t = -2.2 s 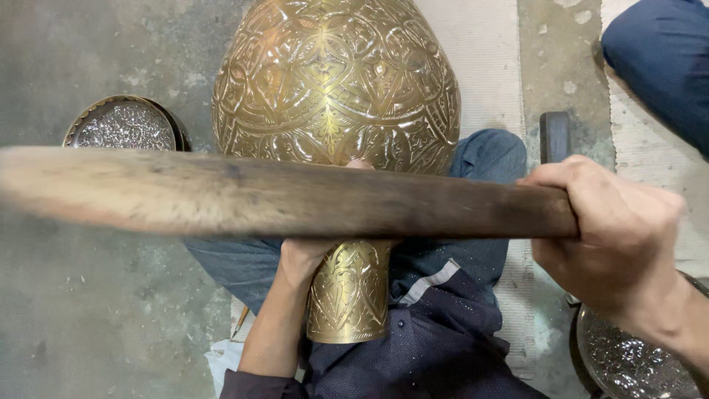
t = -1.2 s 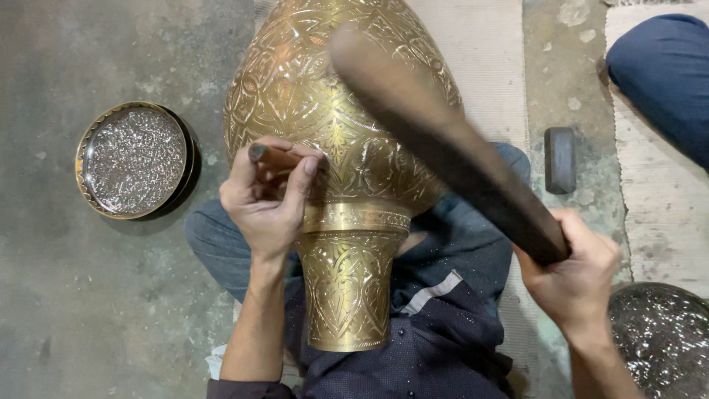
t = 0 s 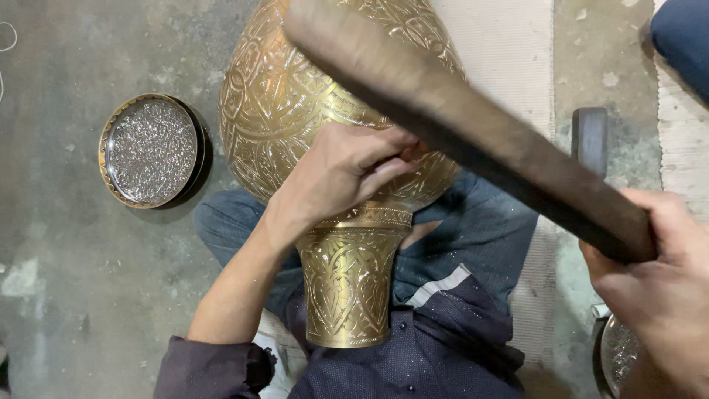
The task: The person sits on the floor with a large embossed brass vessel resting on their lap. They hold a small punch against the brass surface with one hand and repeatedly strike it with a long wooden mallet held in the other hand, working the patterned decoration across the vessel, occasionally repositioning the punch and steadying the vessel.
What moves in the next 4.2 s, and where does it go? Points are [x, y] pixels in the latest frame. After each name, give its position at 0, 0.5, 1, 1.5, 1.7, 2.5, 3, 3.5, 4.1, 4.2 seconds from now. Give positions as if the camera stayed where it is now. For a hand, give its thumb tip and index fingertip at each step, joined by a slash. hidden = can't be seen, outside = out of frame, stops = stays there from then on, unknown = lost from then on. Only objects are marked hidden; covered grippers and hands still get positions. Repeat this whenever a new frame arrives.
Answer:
long wooden mallet stick: [476, 133] [481, 134] [661, 187] [567, 146] [504, 144] [670, 257] [564, 158] [521, 162] [563, 176] [541, 151]
small orange-handled punch: [414, 152] [440, 158] [449, 163] [451, 169] [452, 172] [456, 182] [455, 189] [456, 194] [460, 202] [455, 201]
left hand: [416, 167]/[421, 146] [434, 169]/[454, 151] [433, 175]/[463, 151] [442, 176]/[472, 156] [439, 178]/[470, 162] [438, 184]/[480, 172] [432, 199]/[474, 181] [437, 196]/[478, 185] [444, 192]/[465, 191] [446, 197]/[469, 194]
right hand: [567, 220]/[600, 209] [552, 229]/[576, 214] [536, 238]/[555, 236] [528, 254]/[549, 250] [523, 263]/[546, 248] [530, 262]/[541, 265] [513, 266]/[534, 276] [511, 268]/[523, 272] [519, 265]/[533, 271] [518, 264]/[533, 271]

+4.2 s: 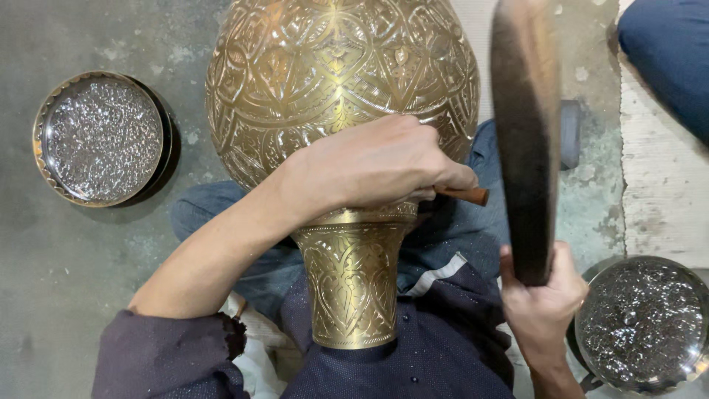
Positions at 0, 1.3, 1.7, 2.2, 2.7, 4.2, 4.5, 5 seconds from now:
long wooden mallet stick: [527, 142] [650, 243] [468, 172] [543, 128] [501, 123] [462, 89] [468, 83] outside
small orange-handled punch: [459, 193] [452, 197] [438, 200] [300, 122] [379, 89] [385, 117] [390, 110] [407, 96]
left hand: [451, 189]/[472, 185] [438, 188]/[471, 191] [424, 192]/[446, 193] [328, 138]/[317, 109] [393, 114]/[380, 60] [398, 120]/[391, 107] [404, 123]/[395, 111] [414, 125]/[414, 74]
right hand: [506, 251]/[521, 257] [506, 247]/[520, 254] [494, 250]/[513, 238] [483, 231]/[495, 228] [479, 223]/[496, 207] [604, 93]/[583, 52] [608, 92]/[597, 55] [603, 115]/[606, 69]

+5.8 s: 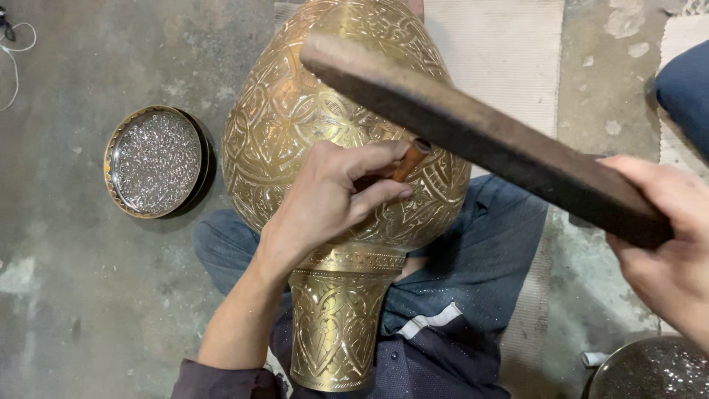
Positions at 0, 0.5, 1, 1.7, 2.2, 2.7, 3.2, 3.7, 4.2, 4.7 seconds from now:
long wooden mallet stick: [493, 142] [505, 125] [591, 102] [574, 107] [546, 119] [470, 139] [649, 113] [466, 149] [673, 106] [452, 168]
small orange-handled punch: [409, 162] [408, 165] [416, 166] [424, 168] [421, 173] [422, 173] [418, 171] [415, 175] [414, 175] [398, 189]
left hand: [410, 192]/[412, 168] [411, 191]/[419, 159] [416, 190]/[426, 153] [420, 195]/[434, 158] [415, 197]/[430, 167] [416, 198]/[423, 172] [414, 193]/[423, 163] [420, 195]/[420, 169] [408, 199]/[412, 170] [401, 202]/[395, 187]
right hand: [603, 230]/[593, 183] [610, 232]/[630, 184] [594, 216]/[618, 179] [576, 235]/[598, 193] [579, 232]/[606, 190] [583, 240]/[598, 190] [580, 215]/[620, 181] [596, 244]/[593, 193] [591, 227]/[611, 172] [599, 239]/[581, 200]

